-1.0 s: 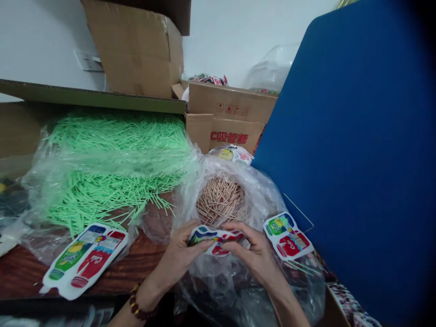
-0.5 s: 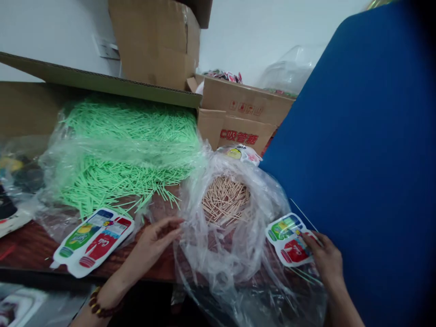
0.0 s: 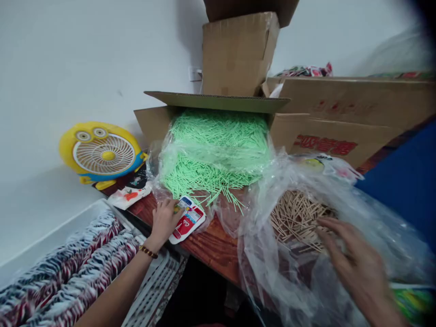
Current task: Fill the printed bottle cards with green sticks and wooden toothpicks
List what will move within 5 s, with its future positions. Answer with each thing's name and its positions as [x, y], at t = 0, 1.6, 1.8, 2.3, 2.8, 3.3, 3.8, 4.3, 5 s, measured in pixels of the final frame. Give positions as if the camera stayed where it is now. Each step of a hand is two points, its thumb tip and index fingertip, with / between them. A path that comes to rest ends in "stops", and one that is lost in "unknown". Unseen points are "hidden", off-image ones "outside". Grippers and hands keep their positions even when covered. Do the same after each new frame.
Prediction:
printed bottle card: [186, 218] [156, 195] [159, 195] [194, 227] [207, 245] [210, 253] [208, 262] [212, 249] [221, 266]
bunch of green sticks: hidden hidden [202, 182] [222, 186] [228, 196] [230, 203] [235, 206] [235, 215] [243, 213]
left hand: [182, 207]/[180, 203] [156, 192]/[154, 195] [156, 192]/[159, 191] [192, 219]/[196, 218] [205, 234]/[207, 233] [206, 239]/[208, 238] [208, 242]/[210, 242] [214, 231]/[212, 234] [219, 237]/[216, 243]
right hand: [323, 234]/[317, 225] [187, 180]/[189, 179] [199, 181]/[198, 182] [218, 187]/[219, 190] [224, 200]/[222, 198] [226, 204]/[225, 203] [232, 200]/[231, 201] [230, 208]/[229, 209] [245, 206]/[244, 205]

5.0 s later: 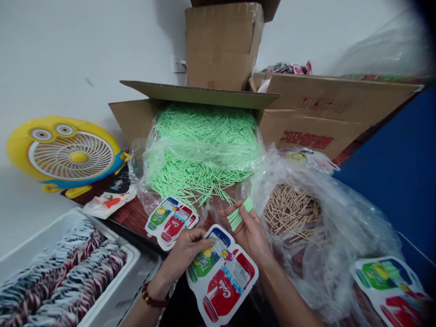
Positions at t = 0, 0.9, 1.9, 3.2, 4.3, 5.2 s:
printed bottle card: [221, 274] [217, 278] [228, 273] [218, 243] [236, 233] [248, 241]
bunch of green sticks: [240, 213] [226, 226] [237, 223] [203, 229] [224, 220] [239, 227]
left hand: [215, 240]/[213, 247] [217, 240]/[210, 250] [217, 239]/[218, 248] [198, 224]/[202, 225] [228, 230]/[226, 221] [249, 238]/[246, 229]
right hand: [242, 206]/[239, 204] [224, 233]/[221, 235] [232, 222]/[229, 220] [218, 173]/[207, 177] [232, 215]/[233, 218] [252, 225]/[252, 229]

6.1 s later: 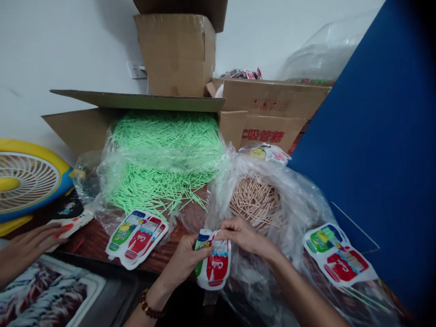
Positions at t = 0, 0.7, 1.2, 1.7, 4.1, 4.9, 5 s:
printed bottle card: [213, 259] [205, 262] [201, 261] [199, 257] [204, 259] [219, 270] [218, 269]
bunch of wooden toothpicks: hidden hidden hidden hidden [254, 213] [238, 214] [236, 215]
left hand: [215, 249]/[216, 248] [205, 251]/[206, 252] [200, 251]/[201, 250] [201, 245]/[200, 245] [205, 247]/[205, 249] [221, 256]/[222, 252] [221, 255]/[221, 252]

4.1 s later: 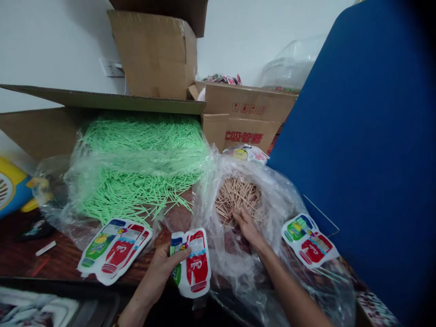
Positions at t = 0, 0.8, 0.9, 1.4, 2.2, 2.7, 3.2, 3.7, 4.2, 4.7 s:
printed bottle card: [190, 262] [204, 270] [204, 269] [198, 259] [192, 245] [190, 242] [190, 247] [190, 250] [193, 249] [229, 245]
bunch of wooden toothpicks: [238, 212] [221, 213] [219, 215] [210, 226] [199, 232] [200, 230] [200, 233] [199, 237] [203, 236] [246, 244]
left hand: [191, 250]/[191, 251] [207, 255]/[207, 252] [206, 255]/[207, 252] [200, 249]/[200, 242] [193, 236]/[194, 231] [189, 237]/[186, 231] [190, 236]/[188, 231] [194, 242]/[193, 238] [197, 243]/[196, 242] [215, 246]/[215, 240]
right hand: [233, 213]/[231, 217] [223, 208]/[222, 205] [220, 210]/[218, 207] [207, 226]/[203, 222] [207, 221]/[196, 223] [193, 242]/[193, 230] [194, 242]/[194, 229] [194, 247]/[193, 234] [200, 246]/[198, 232] [247, 247]/[242, 249]

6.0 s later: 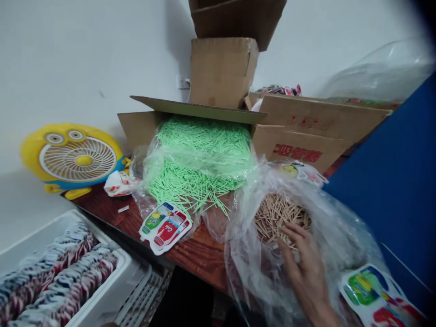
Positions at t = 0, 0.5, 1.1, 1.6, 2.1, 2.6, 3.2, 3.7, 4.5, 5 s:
printed bottle card: [164, 226] [164, 226] [166, 227] [165, 225] [159, 222] [164, 215] [165, 221] [198, 252] [206, 269] [216, 275]
bunch of green sticks: hidden hidden hidden hidden [197, 188] [216, 204] [219, 208] [218, 217] [219, 225] [234, 220]
right hand: [284, 243]/[280, 232] [206, 199]/[203, 201] [169, 194]/[171, 192] [167, 193]/[169, 190] [195, 187]/[195, 192] [211, 203]/[212, 203] [214, 206]/[213, 209] [214, 214]/[213, 217] [216, 230]/[216, 236] [234, 213]/[232, 213]

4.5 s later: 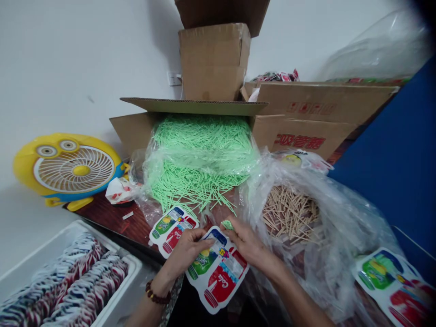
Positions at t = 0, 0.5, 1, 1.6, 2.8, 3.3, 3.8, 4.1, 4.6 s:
printed bottle card: [217, 269] [228, 275] [229, 274] [228, 268] [231, 248] [232, 250] [231, 250] [234, 254] [238, 254]
bunch of green sticks: [227, 224] [242, 218] [240, 227] [223, 233] [222, 238] [222, 240] [222, 239] [222, 238] [225, 239]
left hand: [216, 241]/[213, 247] [216, 248]/[215, 261] [217, 246]/[221, 252] [218, 242]/[220, 241] [225, 244]/[225, 242] [225, 246]/[226, 240] [227, 249]/[226, 236] [228, 248]/[228, 238] [233, 245]/[232, 235]
right hand: [224, 230]/[225, 235] [242, 211]/[239, 211] [240, 222]/[239, 219] [229, 233]/[218, 215] [234, 237]/[232, 236] [235, 236]/[236, 238] [234, 235]/[234, 236] [234, 236]/[236, 239] [237, 239]/[240, 242]

